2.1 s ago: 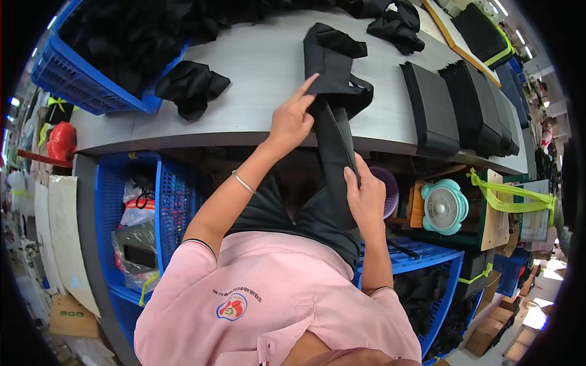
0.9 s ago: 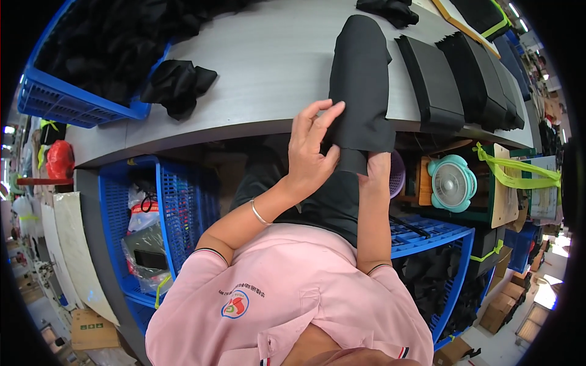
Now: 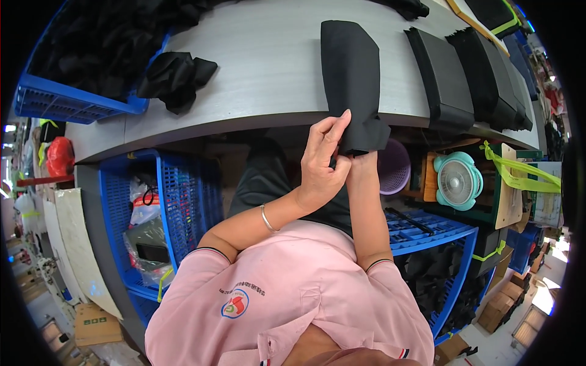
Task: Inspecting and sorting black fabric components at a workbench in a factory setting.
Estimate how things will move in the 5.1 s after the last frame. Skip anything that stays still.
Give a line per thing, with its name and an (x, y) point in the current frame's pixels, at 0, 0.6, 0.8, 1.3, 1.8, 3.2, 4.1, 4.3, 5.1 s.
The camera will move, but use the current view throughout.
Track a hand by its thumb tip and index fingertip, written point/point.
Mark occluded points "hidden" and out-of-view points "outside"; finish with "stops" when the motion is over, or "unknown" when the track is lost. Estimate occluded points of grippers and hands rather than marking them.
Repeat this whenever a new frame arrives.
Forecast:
black fabric sleeve with strap: (353, 84) (349, 81) (351, 77) (341, 67) (333, 81) (332, 169) (428, 292) hidden hidden
left hand: (338, 154)/(349, 116) (296, 129)/(302, 108) (306, 136)/(318, 124) (331, 141)/(338, 137) (294, 136)/(293, 120) (301, 140)/(313, 135) (283, 157)/(281, 154) (273, 172)/(266, 170) (210, 124)/(194, 120)
right hand: (350, 108)/(345, 104) (352, 113)/(352, 101) (343, 129)/(338, 119) (320, 122)/(323, 107) (309, 138)/(312, 129) (356, 186)/(351, 177) (422, 305)/(426, 306) (396, 331)/(399, 333) (376, 147)/(389, 130)

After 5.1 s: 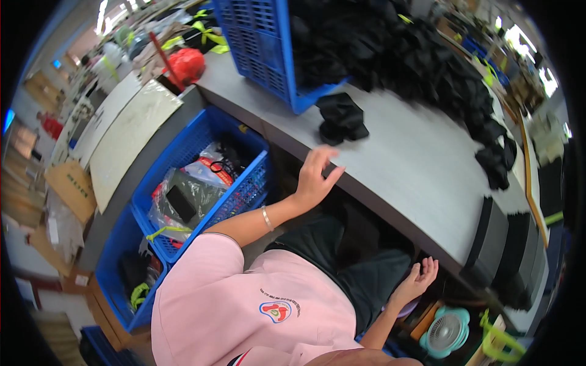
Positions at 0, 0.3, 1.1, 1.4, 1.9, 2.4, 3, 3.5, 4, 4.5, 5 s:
black fabric sleeve with strap: (342, 118) (342, 118) (419, 217) (419, 213) (426, 252) (418, 256) (405, 225) (393, 263) (388, 248) (379, 239) (406, 255)
left hand: (344, 170)/(337, 157) (355, 103)/(345, 83) (397, 188)/(398, 184) (409, 247)/(414, 244) (390, 304)/(392, 301) (406, 235)/(405, 240) (418, 183)/(420, 189) (407, 232)/(410, 240) (423, 228)/(430, 227) (413, 258)/(420, 247) (377, 268)/(389, 261)
right hand: (420, 266)/(434, 259) (404, 247)/(408, 240) (391, 212)/(396, 202) (397, 235)/(401, 228) (423, 246)/(425, 237) (428, 237)/(431, 228) (396, 270)/(406, 265) (420, 245)/(415, 245) (336, 237)/(336, 235) (403, 248)/(407, 244) (453, 249)/(448, 241)

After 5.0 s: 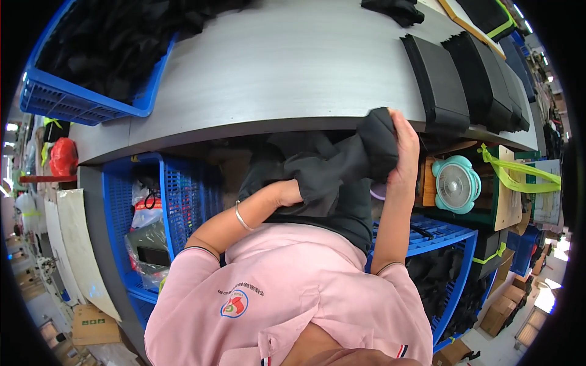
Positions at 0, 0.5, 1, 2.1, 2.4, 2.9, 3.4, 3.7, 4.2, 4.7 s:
black fabric sleeve with strap: (341, 160) (323, 149) (336, 72) (352, 86) (354, 68) (344, 51) (333, 50) stops
black stiff insert panel: (440, 82) (440, 82) (440, 82) (440, 82) (440, 82) (440, 82) (440, 82) (442, 74) (351, 97) (329, 138)
left hand: (327, 186)/(337, 169) (329, 152)/(342, 135) (296, 106)/(303, 97) (288, 77)/(316, 78) (319, 92)/(320, 80) (319, 98)/(315, 88) (326, 110)/(329, 94) (381, 175)/(399, 167) (341, 139)/(365, 122) (344, 141)/(347, 131)
right hand: (397, 115)/(386, 109) (369, 143)/(377, 119) (404, 85)/(407, 82) (370, 102)/(362, 97) (365, 108)/(368, 103) (354, 103)/(357, 100) (418, 92)/(436, 87) (437, 87)/(440, 90) (363, 165)/(365, 162) (347, 169)/(364, 153)

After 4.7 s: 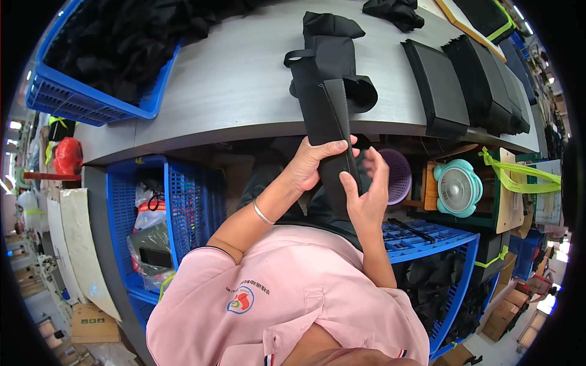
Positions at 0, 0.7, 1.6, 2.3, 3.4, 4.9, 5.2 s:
black fabric sleeve with strap: (331, 60) (335, 52) (383, 100) (381, 103) (355, 92) (344, 91) (336, 105)
black stiff insert panel: (330, 142) (352, 142) (367, 166) (369, 169) hidden hidden hidden
left hand: (344, 144)/(347, 135) (312, 98)/(328, 72) (354, 160)/(350, 113) (350, 161)/(369, 131) (311, 147)/(313, 121) (317, 138)/(320, 129) (353, 107)/(366, 96)
right hand: (347, 172)/(364, 155) (362, 166)/(370, 143) (393, 126)/(383, 109) (388, 134)/(378, 117) (353, 135)/(358, 119) (328, 143)/(330, 139) (320, 155)/(320, 150)

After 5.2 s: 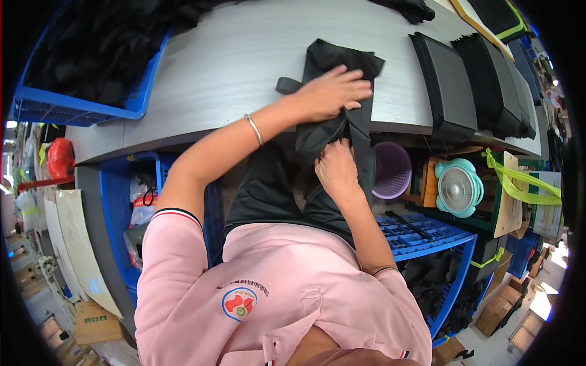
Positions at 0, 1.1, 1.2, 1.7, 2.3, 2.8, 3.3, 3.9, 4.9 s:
black fabric sleeve with strap: (337, 105) (429, 278) (422, 298) hidden hidden hidden hidden hidden hidden
left hand: (354, 104)/(370, 92) (412, 282)/(427, 282) (412, 300)/(424, 294) (420, 274)/(425, 266) (351, 288)/(362, 286) (376, 365)/outside outside/(375, 360) (368, 351)/(379, 343) (396, 347)/(392, 331)
right hand: (317, 155)/(318, 149) (407, 288)/(410, 284) (404, 313)/(407, 310) (424, 293)/(426, 296) (394, 299)/(402, 305) (374, 310)/(378, 313) (367, 316)/(370, 316) (363, 317)/(367, 314) (411, 244)/(415, 233)

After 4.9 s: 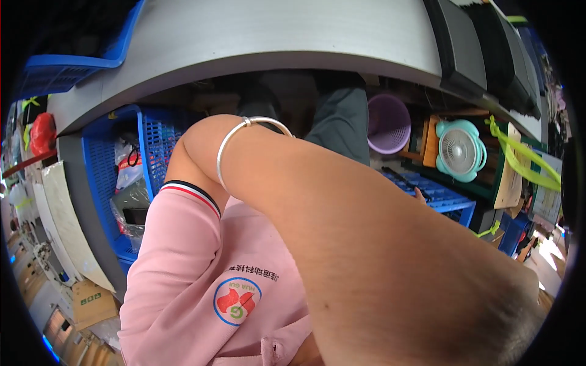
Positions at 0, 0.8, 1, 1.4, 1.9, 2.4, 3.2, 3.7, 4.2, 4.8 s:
black fabric sleeve: hidden hidden outside outside (345, 10) (342, 70) (389, 103) (398, 82) (369, 75) (335, 104)
left hand: (429, 312)/(417, 291) outside outside outside (321, 49)/(331, 37) (356, 146)/(354, 139) (377, 91)/(369, 55) (367, 102)/(368, 93) (346, 36)/(346, 42) (359, 66)/(357, 70)
right hand: (411, 202)/(415, 191) (387, 51)/(391, 36) (386, 51)/(389, 35) (388, 52)/(391, 38) (326, 62)/(325, 47) (330, 79)/(335, 69) (360, 73)/(364, 60) (378, 56)/(381, 53) (354, 72)/(353, 62) (368, 98)/(376, 80)

